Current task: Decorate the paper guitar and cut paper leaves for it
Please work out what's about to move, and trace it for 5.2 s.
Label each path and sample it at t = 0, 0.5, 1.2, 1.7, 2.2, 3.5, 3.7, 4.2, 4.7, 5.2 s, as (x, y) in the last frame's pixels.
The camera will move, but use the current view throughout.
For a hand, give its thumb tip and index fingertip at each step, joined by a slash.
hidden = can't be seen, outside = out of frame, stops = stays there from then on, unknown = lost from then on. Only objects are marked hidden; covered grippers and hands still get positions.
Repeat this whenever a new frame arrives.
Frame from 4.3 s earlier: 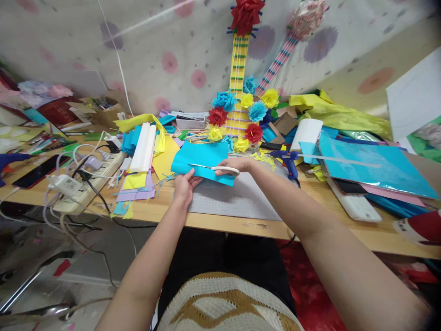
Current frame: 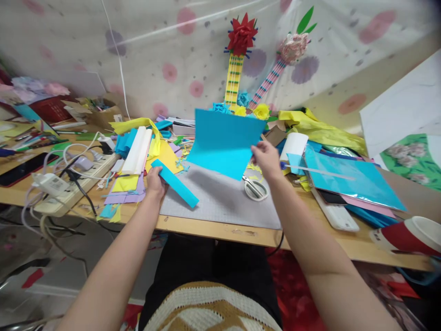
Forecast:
large blue paper sheet: (225, 143) (263, 152) (327, 166) stops
blue paper strip: (176, 184) (188, 176) (201, 169) (199, 165) (207, 168) (209, 162) (210, 163) (206, 168) (208, 170) (210, 166)
left hand: (162, 168)/(159, 168) (175, 165)/(174, 165) (200, 168)/(194, 165) (206, 169)/(203, 168) (213, 175)/(211, 175) (215, 176)/(214, 176) (213, 171)/(213, 175) (213, 176)/(207, 167) (211, 177)/(209, 165) (214, 183)/(211, 162)

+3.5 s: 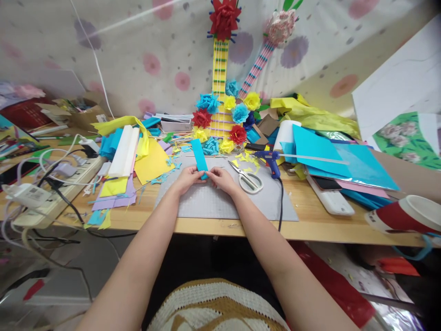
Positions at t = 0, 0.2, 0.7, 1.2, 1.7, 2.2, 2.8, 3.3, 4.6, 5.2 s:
white-handled scissors: (247, 178) (247, 178) (247, 178) (247, 178) (246, 177) (241, 175) (228, 175) (228, 175) (244, 173) (250, 176)
blue paper strip: (200, 158) (201, 159) (197, 164) (200, 166) (201, 161) (205, 160) (208, 163) (208, 164) (202, 157) (201, 155)
left hand: (207, 172)/(206, 172) (204, 167)/(205, 171) (204, 172)/(199, 163) (203, 173)/(200, 161) (207, 179)/(202, 158) (209, 179)/(205, 156) (211, 182)/(210, 160) (211, 182)/(209, 160) (208, 180)/(202, 156) (202, 166)/(200, 157)
right hand: (206, 173)/(210, 177) (206, 172)/(209, 176) (206, 173)/(205, 178) (216, 172)/(214, 168) (251, 182)/(253, 181) (240, 185)/(240, 183) (231, 185)/(231, 183) (228, 184)/(233, 183) (242, 171)/(243, 166) (214, 176)/(217, 167)

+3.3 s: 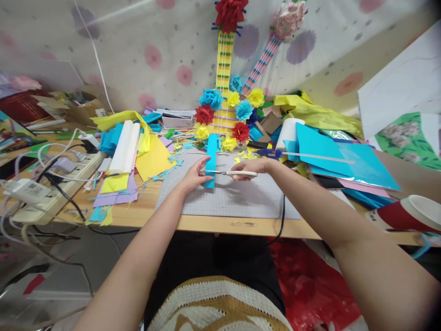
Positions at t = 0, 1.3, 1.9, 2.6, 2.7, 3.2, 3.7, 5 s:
white-handled scissors: (233, 173) (247, 171) (254, 174) (254, 174) (254, 174) (254, 174) (254, 174) (251, 169)
blue paper strip: (211, 161) (205, 154) (204, 152) (210, 156) (211, 156) (212, 153) stops
left hand: (214, 179)/(212, 157) (211, 177)/(205, 153) (205, 163)/(203, 154) (207, 166)/(209, 162) (210, 167)/(209, 163) (212, 171)/(202, 157) (212, 169)/(209, 164) (211, 167)/(207, 165)
right hand: (232, 181)/(236, 181) (245, 169)/(246, 163) (217, 174)/(220, 164) (215, 169)/(223, 160) (215, 169)/(223, 160) (215, 167)/(223, 159) (215, 168)/(224, 161) (249, 179)/(254, 172)

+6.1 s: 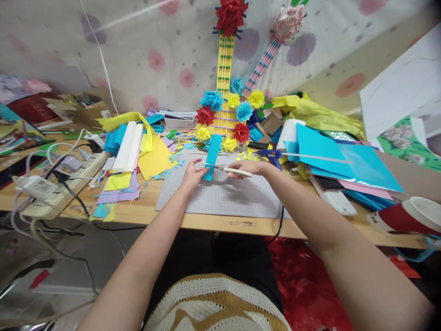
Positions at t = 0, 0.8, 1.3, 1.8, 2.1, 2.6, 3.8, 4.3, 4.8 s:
white-handled scissors: (230, 170) (231, 171) (233, 170) (251, 175) (253, 175) stops
blue paper strip: (214, 154) (214, 154) (209, 156) (209, 156) (209, 156) (213, 152) (208, 160) stops
small blue paper piece: (208, 175) (209, 174) (208, 173) (197, 164) (196, 165) (199, 167) (205, 172) stops
left hand: (211, 168)/(202, 160) (211, 169)/(203, 161) (210, 167)/(202, 162) (195, 160)/(190, 159) (196, 160)/(191, 159) (198, 162)/(194, 161) (206, 165)/(208, 163) stops
right hand: (226, 177)/(233, 178) (227, 178)/(234, 177) (230, 178)/(236, 177) (257, 178)/(257, 174) (216, 157)/(224, 151) (211, 154)/(216, 150) (207, 165)/(216, 160) stops

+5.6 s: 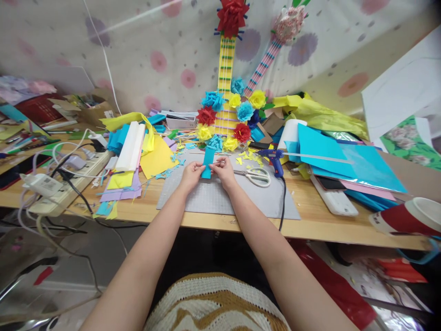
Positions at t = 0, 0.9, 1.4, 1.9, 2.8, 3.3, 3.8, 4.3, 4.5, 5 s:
white-handled scissors: (254, 176) (254, 176) (254, 176) (254, 176) (254, 176) (249, 175) (246, 169) (230, 172) stops
right hand: (210, 165)/(219, 161) (208, 167)/(218, 162) (211, 169)/(215, 161) (211, 172)/(212, 168) (205, 172)/(211, 167) (259, 175)/(257, 172) (250, 177)/(250, 172) (225, 180)/(230, 172) stops

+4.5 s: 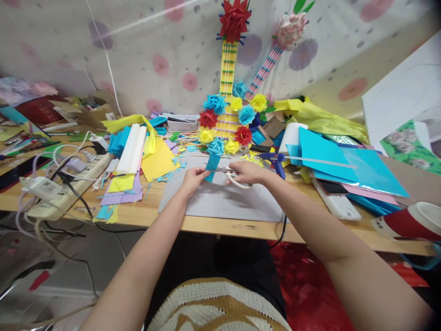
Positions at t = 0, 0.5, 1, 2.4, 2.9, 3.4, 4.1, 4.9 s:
white-handled scissors: (232, 176) (231, 174) (232, 171) (256, 175) stops
blue paper strip: (213, 164) (214, 164) (205, 163) (205, 162) (205, 163) (203, 165) (205, 165) (205, 169)
small blue paper piece: (209, 177) (210, 176) (209, 174) (190, 163) (200, 167) (203, 167) stops
left hand: (212, 172)/(211, 172) (213, 172)/(211, 173) (213, 172)/(208, 172) (190, 160)/(189, 162) (201, 164)/(200, 165) (204, 165)/(202, 165) (204, 168)/(204, 165) (201, 172)/(203, 171)
right hand: (226, 184)/(231, 175) (227, 182)/(233, 176) (228, 176)/(236, 174) (207, 165)/(208, 163) (205, 164)/(210, 159) (204, 169)/(210, 162) (205, 168)/(211, 160) (208, 173)/(206, 169)

